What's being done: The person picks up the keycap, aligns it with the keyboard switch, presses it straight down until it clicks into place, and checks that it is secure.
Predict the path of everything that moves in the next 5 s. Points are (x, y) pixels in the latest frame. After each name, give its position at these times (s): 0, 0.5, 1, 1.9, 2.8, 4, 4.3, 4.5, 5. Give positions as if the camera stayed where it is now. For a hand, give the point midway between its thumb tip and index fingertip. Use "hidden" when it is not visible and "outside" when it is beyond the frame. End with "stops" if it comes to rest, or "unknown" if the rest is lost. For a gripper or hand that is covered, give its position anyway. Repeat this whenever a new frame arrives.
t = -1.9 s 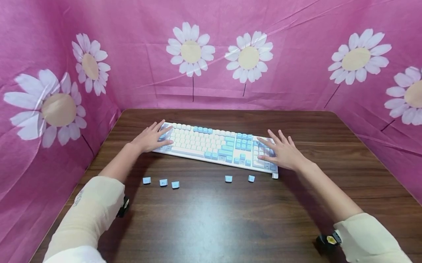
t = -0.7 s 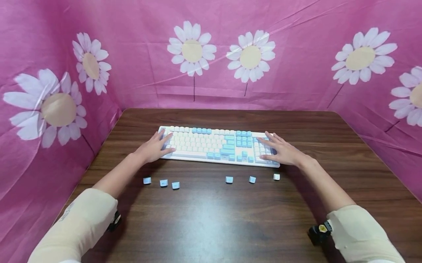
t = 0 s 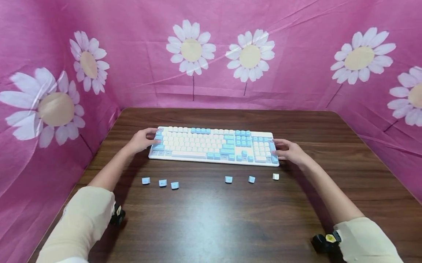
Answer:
left hand: (161, 136) (160, 138) (159, 140) (158, 142) (153, 139) (146, 148) stops

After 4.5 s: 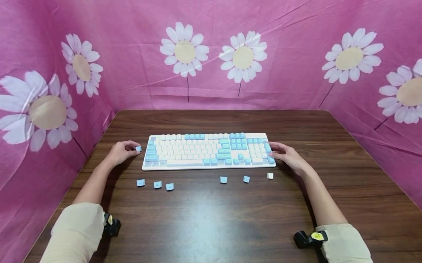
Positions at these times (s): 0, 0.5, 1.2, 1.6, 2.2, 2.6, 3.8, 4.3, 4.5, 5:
small light blue keycap: (138, 148) (139, 148) (140, 143) (142, 141) (143, 139) (145, 138) (152, 136) stops
left hand: (141, 150) (141, 150) (142, 144) (144, 142) (145, 139) (148, 138) (155, 137) stops

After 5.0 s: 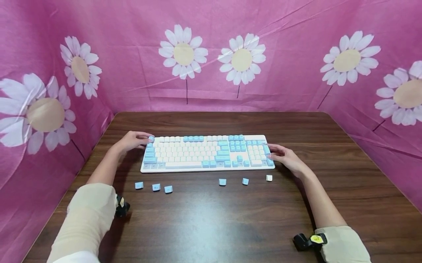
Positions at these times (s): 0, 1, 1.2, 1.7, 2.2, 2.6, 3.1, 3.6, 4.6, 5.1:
left hand: (153, 139) (154, 138) (154, 138) (155, 138) (154, 138) (154, 139) (154, 139) (155, 139) (145, 140) (141, 164)

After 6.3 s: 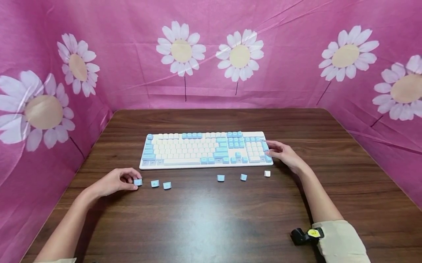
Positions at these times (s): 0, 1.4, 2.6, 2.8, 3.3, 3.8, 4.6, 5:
wide light blue keycap: (138, 182) (139, 179) (143, 162) stops
left hand: (140, 185) (141, 182) (144, 164) stops

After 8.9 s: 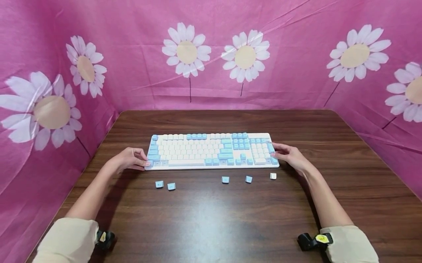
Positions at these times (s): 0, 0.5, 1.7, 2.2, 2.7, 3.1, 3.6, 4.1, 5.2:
left hand: (150, 165) (149, 165) (149, 165) (149, 163) (152, 167) (157, 178) (160, 187) stops

